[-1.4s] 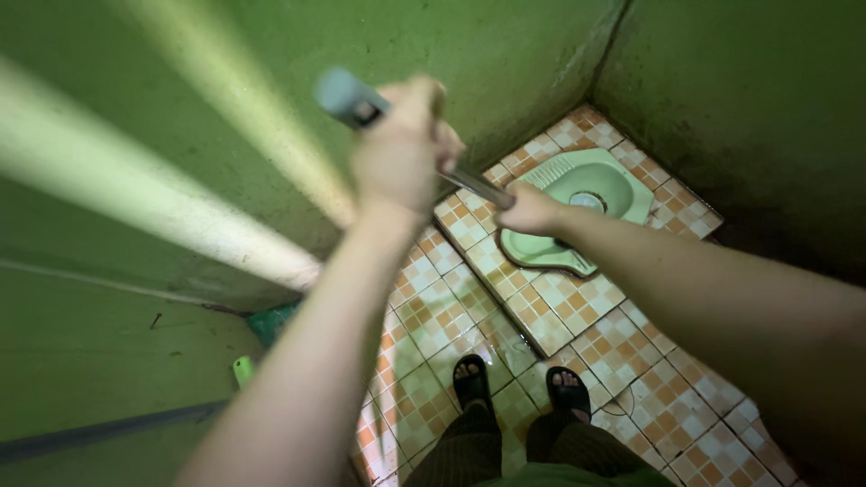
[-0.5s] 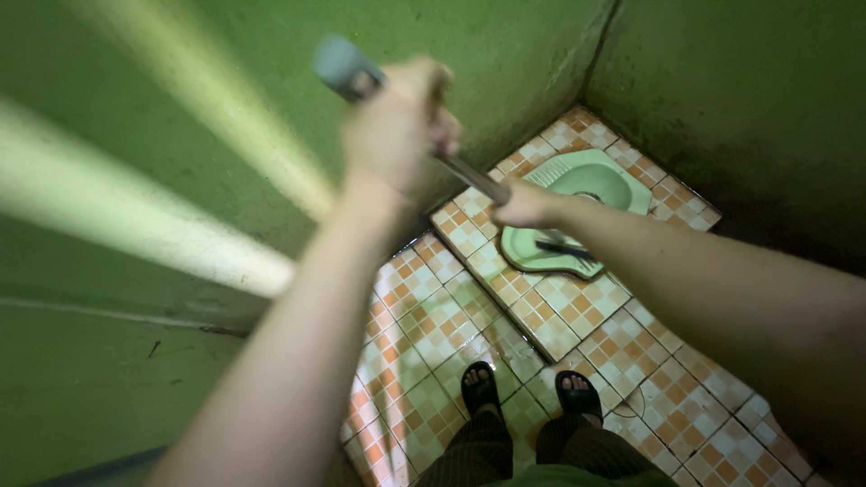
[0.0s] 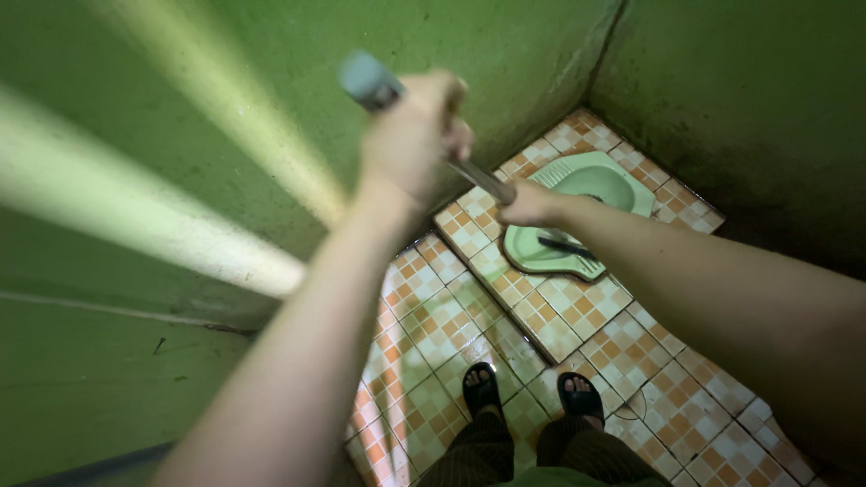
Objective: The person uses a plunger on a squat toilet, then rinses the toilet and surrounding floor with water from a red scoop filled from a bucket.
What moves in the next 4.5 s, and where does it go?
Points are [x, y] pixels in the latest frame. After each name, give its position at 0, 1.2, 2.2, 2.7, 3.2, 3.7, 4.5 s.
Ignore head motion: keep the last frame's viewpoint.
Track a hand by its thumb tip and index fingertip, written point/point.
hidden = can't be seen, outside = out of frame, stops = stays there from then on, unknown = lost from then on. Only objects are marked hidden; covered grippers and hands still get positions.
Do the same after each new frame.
long-handled floor scrub brush with metal pole: [487, 183] [485, 182] [534, 162] [522, 173] [487, 155] [539, 188] [545, 182]
left hand: [449, 83]/[451, 116] [457, 74]/[448, 103] outside/[506, 37] [534, 73]/[539, 99] outside [551, 102]/[548, 137] [588, 88]/[552, 124]
right hand: [501, 221]/[509, 219] [495, 221]/[501, 218] [501, 170]/[505, 161] [499, 198]/[497, 197] [463, 198]/[473, 203] [516, 212]/[521, 204] [522, 192]/[523, 190]

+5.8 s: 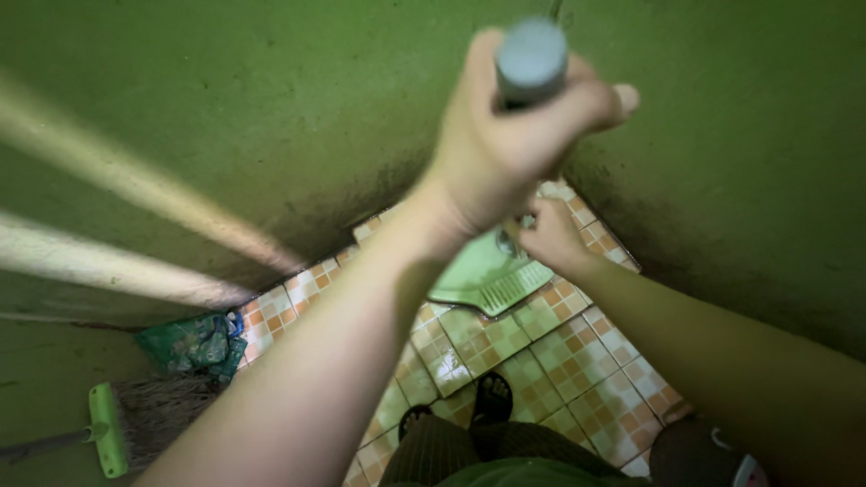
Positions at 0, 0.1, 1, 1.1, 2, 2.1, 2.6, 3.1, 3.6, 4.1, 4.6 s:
long-handled floor scrub brush with metal pole: [521, 219] [514, 189] [507, 199] [493, 200] [484, 168] [463, 161] [495, 145] [510, 194] [489, 194] [464, 195] [427, 189]
left hand: [638, 90]/[593, 126] [562, 61]/[541, 87] [525, 119]/[521, 152] [527, 113]/[514, 139] [436, 27]/[433, 107] [400, 15]/[398, 82] outside/[455, 26] outside/[506, 72] [490, 37]/[477, 98] [418, 38]/[421, 97] [320, 12]/[327, 86]
right hand: [501, 201]/[504, 210] [495, 204]/[503, 219] [494, 211]/[493, 217] [483, 213]/[484, 223] [494, 183]/[494, 185] [481, 189]/[476, 190] [490, 182]/[501, 209] [500, 213]/[509, 236] [483, 211]/[487, 227] [471, 218]/[475, 230] [452, 225]/[451, 233]

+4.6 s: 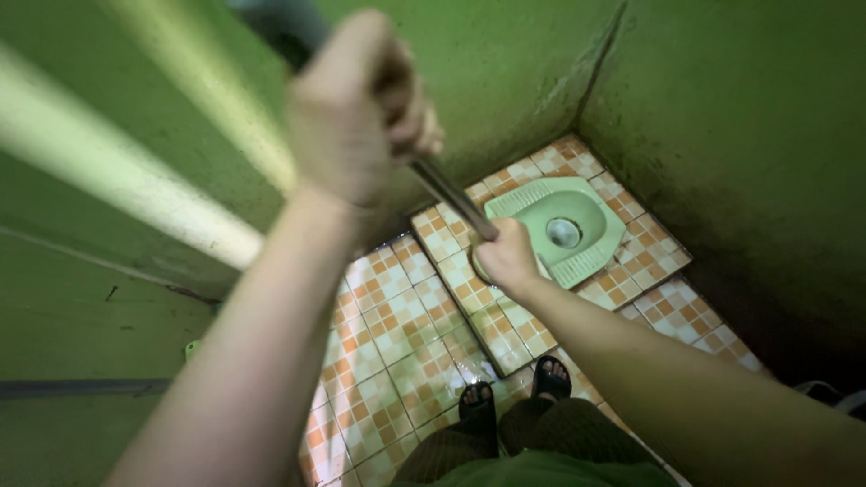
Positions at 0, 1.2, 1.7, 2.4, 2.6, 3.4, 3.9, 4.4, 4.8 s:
long-handled floor scrub brush with metal pole: [457, 200] [431, 185] [414, 183] [474, 202] [441, 182] [454, 193] [450, 161] [519, 196] [527, 165]
left hand: [387, 36]/[386, 96] outside/[330, 67] outside/[308, 63] [438, 73]/[432, 126] [377, 1]/[372, 66] [384, 28]/[370, 88] outside/[321, 32] [485, 57]/[480, 111] outside/[512, 44]
right hand: [476, 240]/[474, 248] [463, 228]/[466, 236] [449, 228]/[453, 236] [477, 222]/[481, 236] [456, 222]/[463, 237] [469, 232]/[476, 245] [480, 216]/[484, 226] [512, 227]/[518, 235] [525, 210]/[531, 218]

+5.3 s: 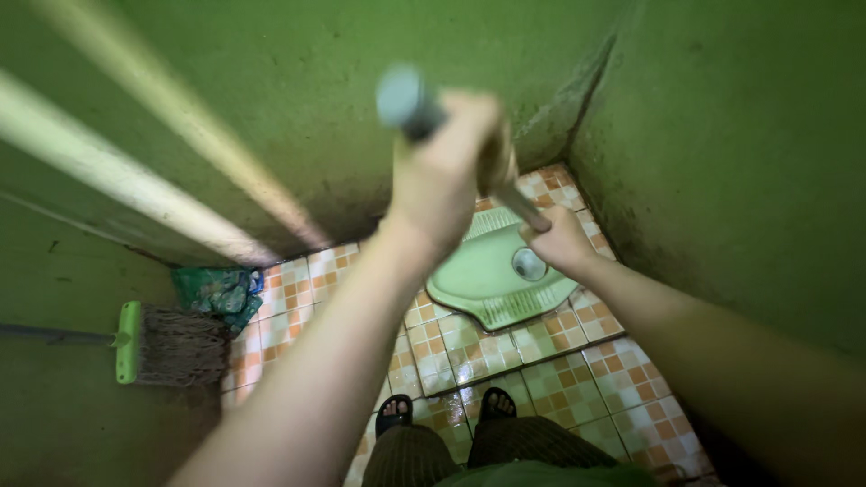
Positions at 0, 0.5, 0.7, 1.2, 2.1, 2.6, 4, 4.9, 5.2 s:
long-handled floor scrub brush with metal pole: [522, 207] [484, 190] [492, 178] [474, 174] [411, 161] [430, 177] [387, 174] [380, 181] [382, 182]
left hand: [495, 105]/[488, 155] [419, 95]/[433, 129] [473, 107]/[474, 150] [415, 105]/[412, 151] [341, 47]/[350, 93] [382, 117]/[392, 150] [333, 39]/[345, 76] [317, 81]/[331, 133] [303, 101]/[319, 147]
right hand: [522, 231]/[529, 241] [500, 220]/[506, 223] [488, 198]/[498, 200] [482, 193]/[485, 193] [427, 188]/[436, 195] [425, 189]/[429, 195] [359, 188]/[356, 187] [363, 182]/[366, 180] [384, 196]/[396, 198]

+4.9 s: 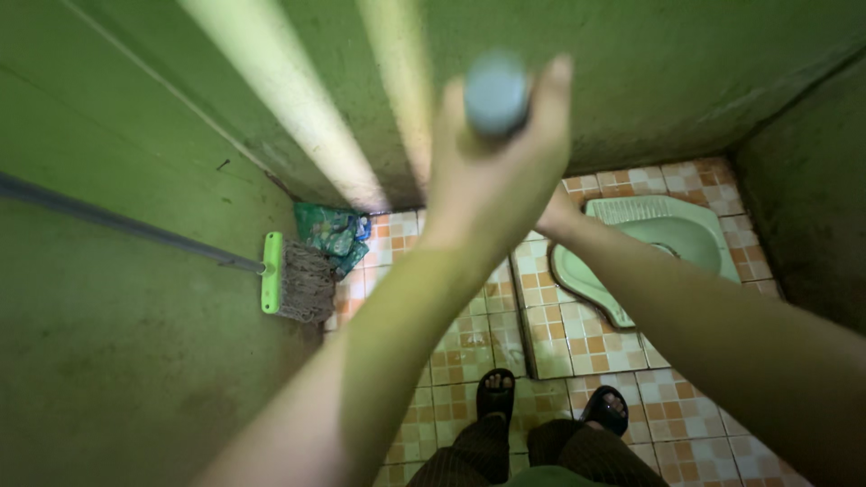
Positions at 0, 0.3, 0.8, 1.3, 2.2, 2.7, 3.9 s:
long-handled floor scrub brush with metal pole: [525, 189] [515, 186] [523, 198] [512, 179] [564, 211] [488, 193] [543, 208]
left hand: [558, 78]/[544, 142] [515, 91]/[516, 151] [556, 138]/[543, 181] [551, 116]/[544, 169] [643, 105]/[610, 164] [533, 87]/[511, 133] [641, 106]/[585, 105]
right hand: [479, 174]/[478, 170] [488, 191]/[495, 194] [468, 181]/[454, 172] [469, 185]/[463, 172] [505, 136]/[511, 118] [465, 206]/[480, 226] [502, 227]/[507, 248]

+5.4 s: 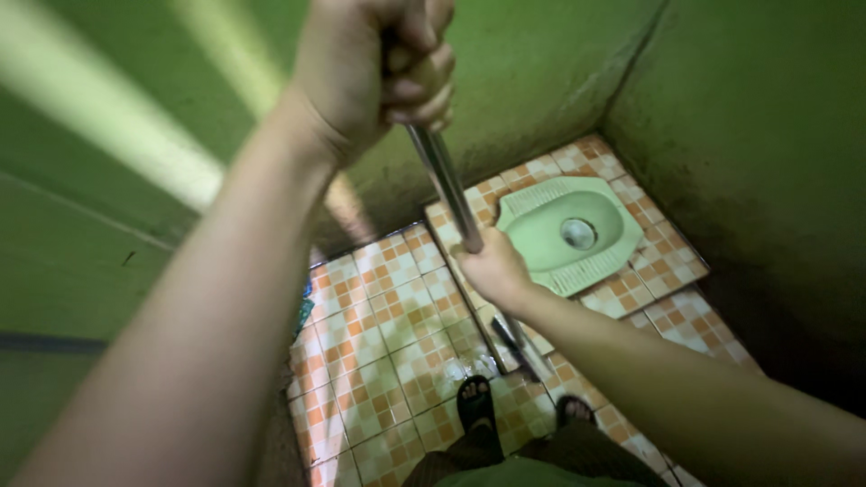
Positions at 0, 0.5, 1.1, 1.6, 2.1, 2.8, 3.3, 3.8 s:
long-handled floor scrub brush with metal pole: [452, 196] [570, 237] [795, 189] [717, 190] [739, 184] [711, 53] [733, 105] [735, 106]
left hand: [418, 23]/[379, 44] [576, 136]/[565, 168] [818, 158]/[822, 137] outside/[836, 36] outside/[826, 88] outside outside outside
right hand: [456, 249]/[466, 264] [559, 262]/[560, 264] [753, 193]/[744, 210] [675, 224]/[665, 227] [669, 241]/[670, 251] [651, 111]/[662, 127] [657, 135]/[651, 142] [665, 137]/[665, 155]

